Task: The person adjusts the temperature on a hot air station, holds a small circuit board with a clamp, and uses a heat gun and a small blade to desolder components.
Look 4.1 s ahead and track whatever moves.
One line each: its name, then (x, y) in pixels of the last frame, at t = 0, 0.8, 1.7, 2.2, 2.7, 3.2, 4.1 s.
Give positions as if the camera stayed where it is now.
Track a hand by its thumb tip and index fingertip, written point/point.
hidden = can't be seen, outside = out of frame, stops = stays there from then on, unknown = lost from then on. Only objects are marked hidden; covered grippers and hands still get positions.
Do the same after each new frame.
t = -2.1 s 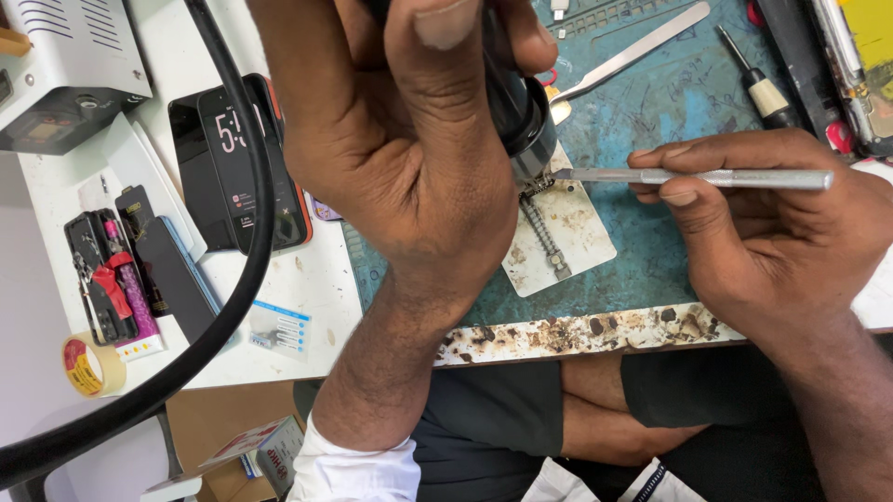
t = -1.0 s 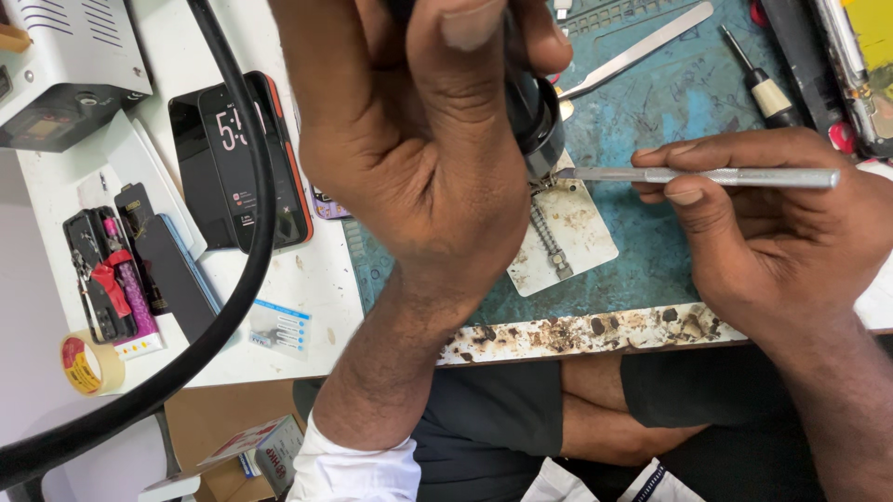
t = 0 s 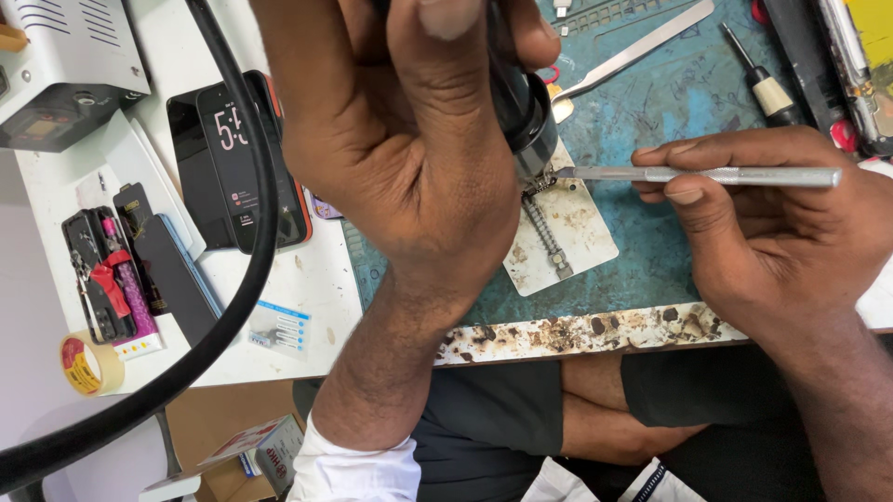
black hot air gun: (508, 79) (512, 80) (517, 83) (454, 65) (468, 65) stops
left hand: (450, 29)/outside (451, 24)/outside (436, 21)/outside (357, 8)/outside (375, 10)/outside (380, 4)/outside (380, 3)/outside
right hand: (673, 173)/(687, 148) (680, 174)/(702, 147) stops

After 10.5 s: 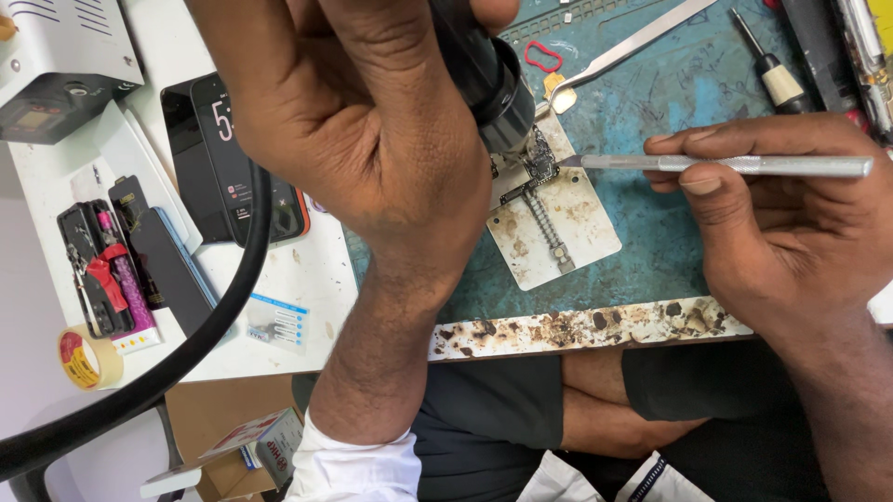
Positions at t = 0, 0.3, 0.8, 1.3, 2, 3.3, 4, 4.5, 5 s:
black hot air gun: (467, 52) (465, 51) (465, 52) (464, 51) (461, 49) (460, 50) (465, 50) (346, 44) outside
silver craft knife: (714, 165) (715, 163) (716, 165) (715, 164) (714, 164) (716, 164) (716, 164) (723, 148) (700, 101)
right hand: (684, 168)/(707, 139) (686, 165)/(708, 140) (686, 165)/(706, 141) (684, 166)/(707, 138) (683, 166)/(707, 138) (685, 165)/(705, 140) (686, 165)/(710, 137) (708, 141)/(723, 127) (696, 102)/(706, 81)

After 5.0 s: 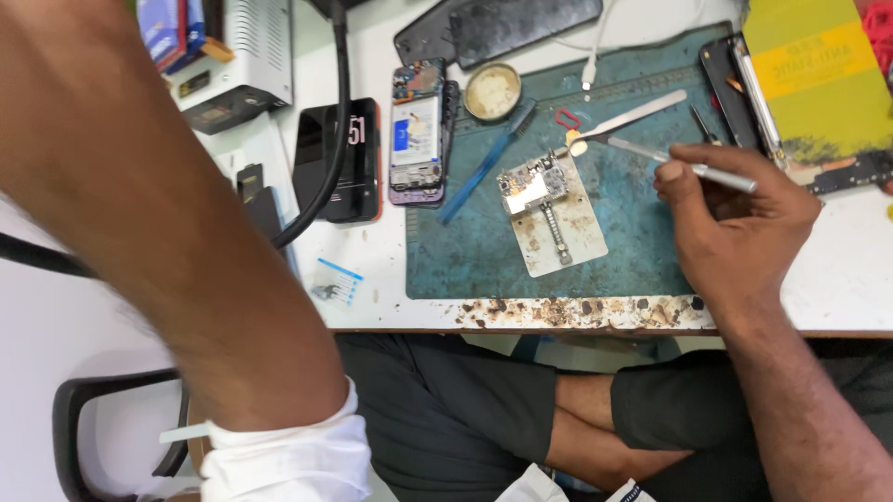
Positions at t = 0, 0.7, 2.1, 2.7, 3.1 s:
silver craft knife: (673, 162) (673, 152) (746, 144) (747, 157) (723, 165)
left hand: (29, 31)/(56, 11) outside outside outside outside
right hand: (669, 161)/(678, 150) (673, 163)/(671, 144) (757, 136)/(767, 125) (761, 167)/(768, 150) (732, 172)/(740, 162)

